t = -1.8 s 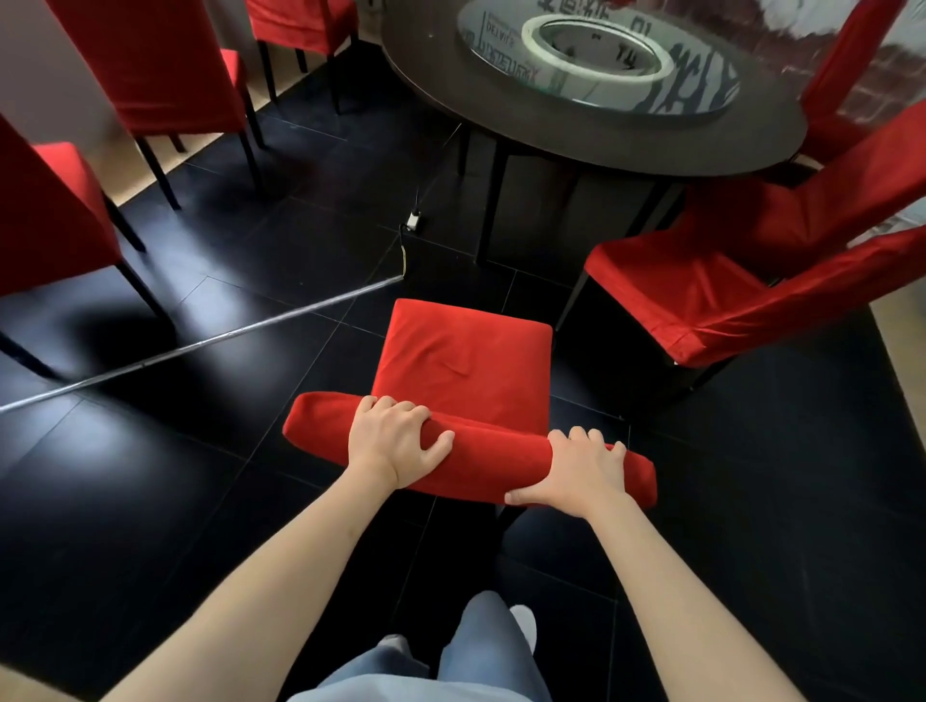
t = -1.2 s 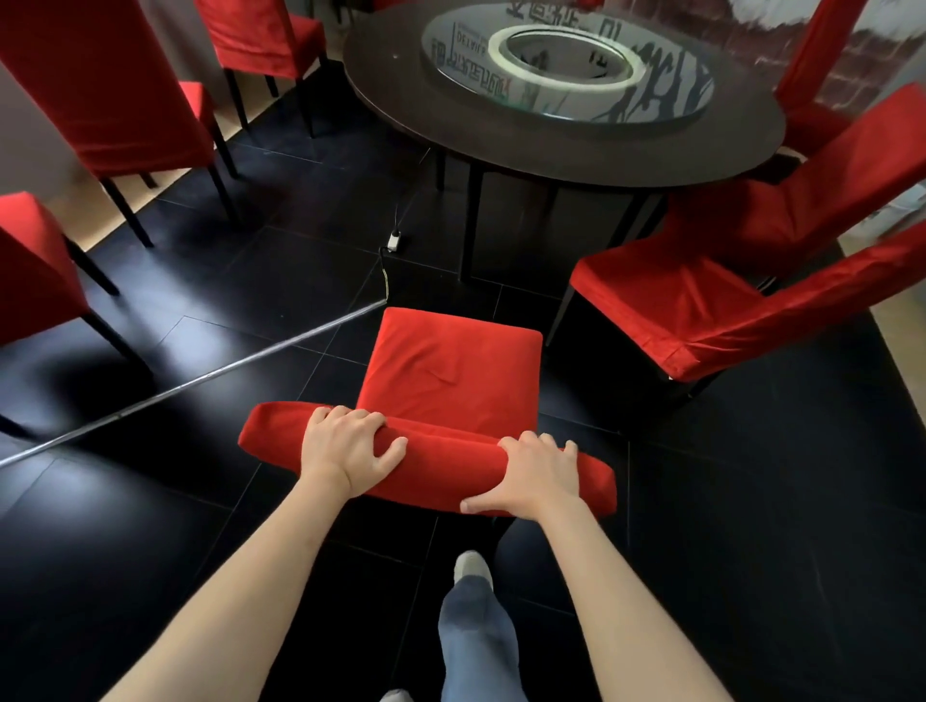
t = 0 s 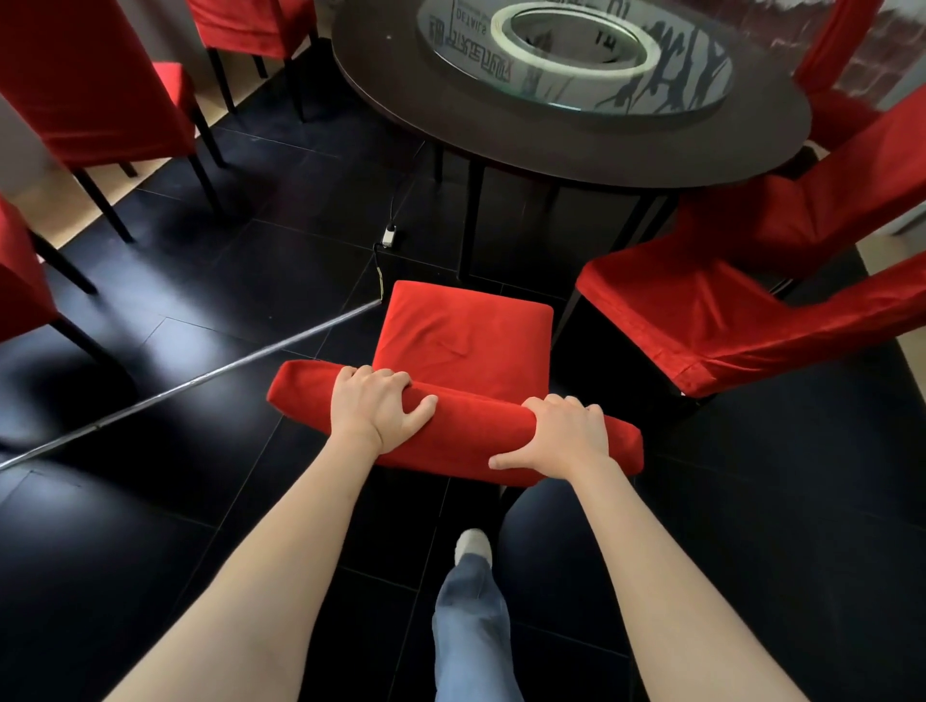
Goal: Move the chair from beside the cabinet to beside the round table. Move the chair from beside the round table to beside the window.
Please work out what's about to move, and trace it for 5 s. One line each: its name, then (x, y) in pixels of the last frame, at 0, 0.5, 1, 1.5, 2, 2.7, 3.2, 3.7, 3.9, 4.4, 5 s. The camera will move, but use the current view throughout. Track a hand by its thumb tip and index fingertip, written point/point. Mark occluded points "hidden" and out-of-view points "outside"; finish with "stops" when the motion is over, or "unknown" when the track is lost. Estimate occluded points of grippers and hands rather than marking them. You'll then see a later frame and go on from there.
red-covered dining chair: (460, 388) (467, 357) (470, 336) (474, 340) (445, 315) stops
red-covered dining chair: (22, 278) (22, 278) (22, 278) (22, 278) (22, 278) (22, 278) (22, 278) (22, 278) (22, 278) outside outside
left hand: (431, 390)/(403, 390) (464, 318)/(434, 327) (474, 275)/(446, 286) (469, 269)/(444, 267) (333, 226)/(311, 227) outside outside outside outside outside outside
right hand: (485, 456)/(520, 405) (514, 371)/(539, 338) (522, 323)/(544, 299) (523, 324)/(539, 282) (406, 255)/(413, 218) (73, 242)/(86, 192) outside outside outside outside outside

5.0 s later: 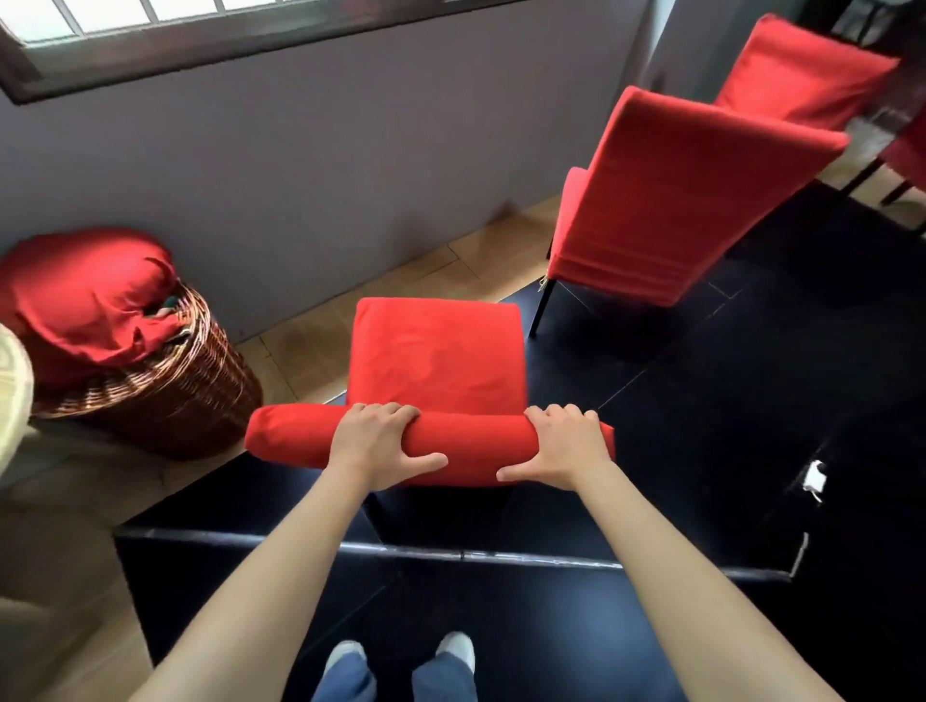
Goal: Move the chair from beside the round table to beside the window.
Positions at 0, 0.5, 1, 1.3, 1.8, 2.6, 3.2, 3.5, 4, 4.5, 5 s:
red-covered dining chair: (437, 405) (438, 416) (445, 432) (444, 433) (437, 431) (428, 453) (419, 478) (414, 487) (404, 510) (386, 532) (404, 534)
left hand: (448, 455)/(417, 411) (432, 469)/(409, 424) (402, 501)/(395, 446) (397, 508)/(389, 451) (375, 499)/(367, 447) (301, 520)/(321, 457) (257, 544)/(293, 472) (234, 551)/(278, 478) (183, 559)/(249, 486) (150, 555)/(236, 486) (179, 551)/(271, 486)
right hand: (495, 474)/(529, 421) (477, 494)/(527, 450) (446, 536)/(516, 504) (439, 537)/(512, 514) (416, 528)/(494, 507) (329, 569)/(421, 568) (276, 599)/(374, 609) (242, 612)/(341, 632) (169, 627)/(263, 674) (127, 624)/(214, 683) (166, 618)/(250, 682)

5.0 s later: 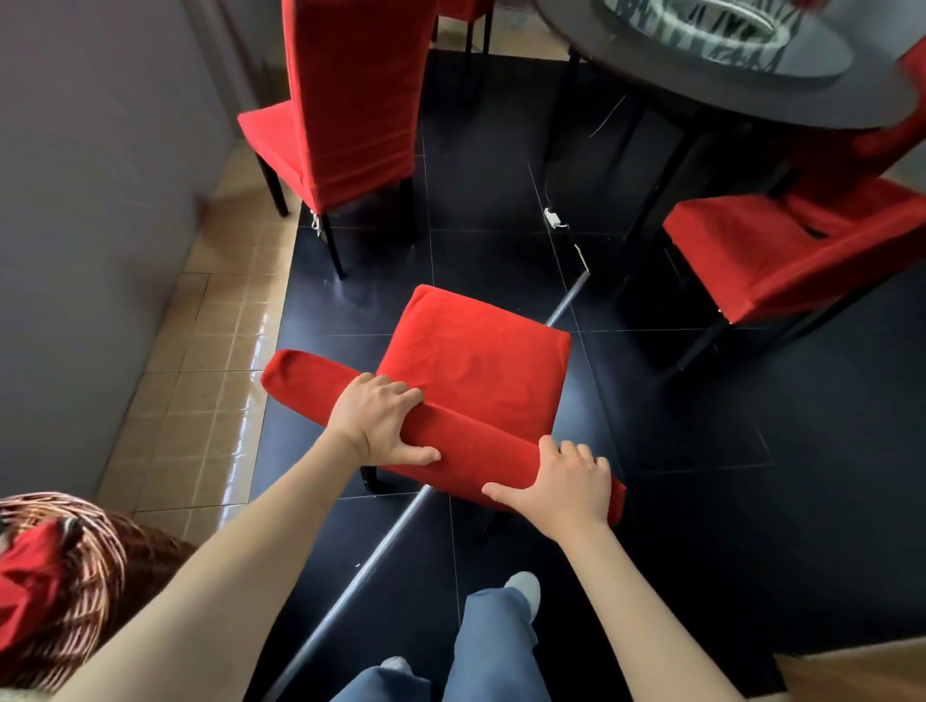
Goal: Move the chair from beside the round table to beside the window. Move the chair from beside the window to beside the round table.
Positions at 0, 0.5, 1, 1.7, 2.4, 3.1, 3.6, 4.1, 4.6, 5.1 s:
red-covered dining chair: (466, 402) (498, 346) (538, 275) (575, 220) (594, 183) (606, 146) (610, 136) (622, 136) (549, 284) (549, 284)
left hand: (442, 453)/(417, 399) (486, 383)/(459, 347) (528, 301)/(500, 279) (568, 238)/(541, 224) (596, 193)/(566, 188) (613, 154)/(586, 152) (616, 144)/(591, 143) (613, 141)/(592, 129) (531, 99)/(509, 77) (408, 46)/(380, 22)
right hand: (483, 481)/(544, 461) (522, 409)/(574, 395) (558, 325)/(602, 322) (594, 257)/(630, 263) (617, 214)/(649, 220) (634, 171)/(662, 178) (636, 159)/(663, 169) (640, 157)/(659, 161) (590, 98)/(595, 88) (466, 28)/(470, 15)

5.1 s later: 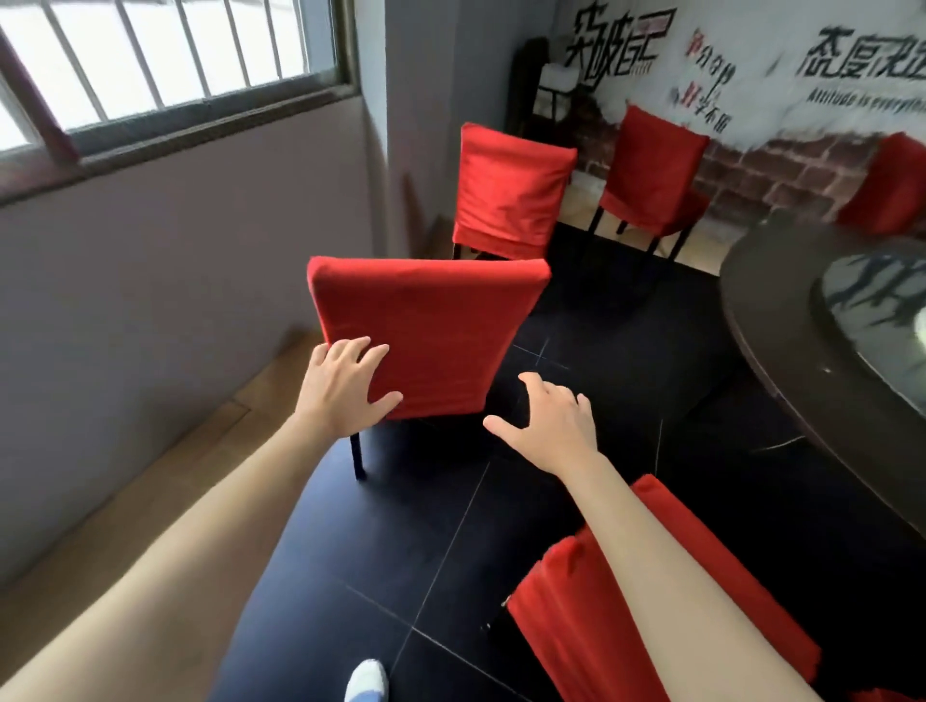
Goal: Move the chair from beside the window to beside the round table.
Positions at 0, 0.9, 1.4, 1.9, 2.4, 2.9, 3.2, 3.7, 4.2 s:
red-covered dining chair: (427, 336) (421, 322) (423, 320) (428, 333) (425, 352) (412, 361) (396, 366) (386, 367) (363, 343)
left hand: (395, 398)/(377, 350) (426, 273)/(409, 243) (425, 270)/(402, 266) (414, 286)/(400, 277) (390, 299)/(387, 290) (363, 306)/(377, 298) (343, 309)/(361, 303) (333, 312)/(357, 305) (309, 286)/(340, 285)
right hand: (485, 414)/(521, 376) (462, 277)/(483, 242) (459, 282)/(487, 271) (445, 298)/(489, 296) (411, 325)/(472, 330) (378, 338)/(450, 354) (351, 343)/(428, 367) (341, 347)/(418, 376) (310, 319)/(378, 356)

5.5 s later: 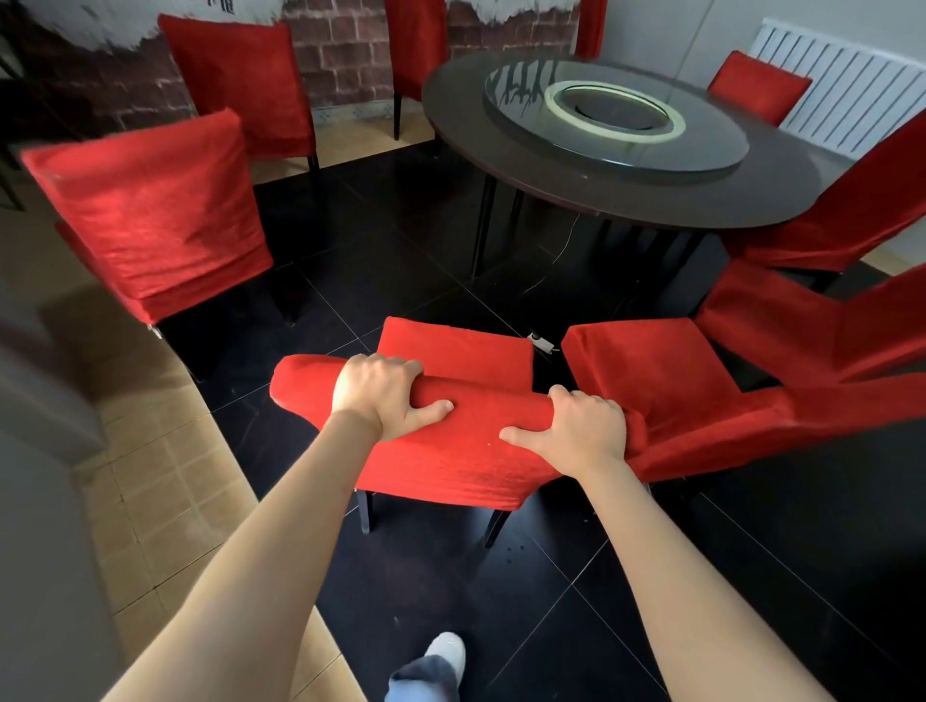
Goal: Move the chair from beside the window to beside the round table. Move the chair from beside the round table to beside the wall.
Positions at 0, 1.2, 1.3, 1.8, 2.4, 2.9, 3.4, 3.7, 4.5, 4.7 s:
red-covered dining chair: (456, 414) (429, 292) (425, 294) (425, 299) (471, 385) stops
left hand: (450, 400)/(412, 380) (416, 279)/(400, 272) (415, 279)/(399, 272) (408, 277)/(396, 260) (227, 215)/(203, 209) (90, 170)/(65, 168) (85, 142)/(62, 145) (115, 137)/(93, 139) (131, 144)/(113, 159) (131, 144)/(113, 159)
right hand: (500, 431)/(557, 409) (450, 310)/(507, 314) (449, 310)/(508, 312) (450, 305)/(491, 295) (299, 219)/(329, 200) (169, 180)/(199, 155) (149, 137)/(170, 120) (161, 135)/(175, 118) (163, 142)/(184, 142) (161, 142)/(187, 143)

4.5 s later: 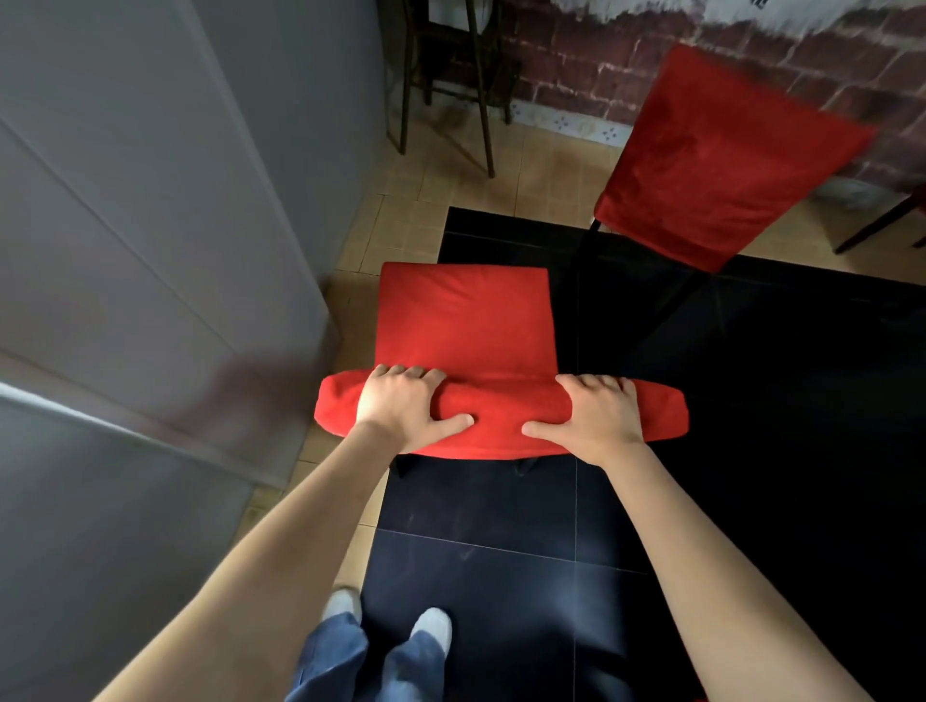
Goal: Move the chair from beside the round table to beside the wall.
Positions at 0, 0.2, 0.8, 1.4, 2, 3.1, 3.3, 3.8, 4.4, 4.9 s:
red-covered dining chair: (477, 376) (477, 376) (492, 408) (491, 434) (486, 478) (571, 450) (592, 440) (595, 438) (580, 467) (566, 482)
left hand: (472, 416)/(442, 373) (471, 417)/(442, 375) (447, 452)/(436, 401) (423, 474)/(423, 427) (371, 500)/(399, 450) (526, 440)/(524, 407) (563, 427)/(555, 396) (569, 422)/(560, 394) (532, 424)/(541, 396) (507, 422)/(527, 397)
right hand: (521, 425)/(557, 380) (519, 425)/(561, 385) (495, 480)/(557, 451) (458, 524)/(538, 514) (391, 570)/(480, 591) (551, 503)/(611, 537) (589, 486)/(645, 518) (592, 476)/(647, 517) (534, 486)/(584, 548) (494, 482)/(541, 551)

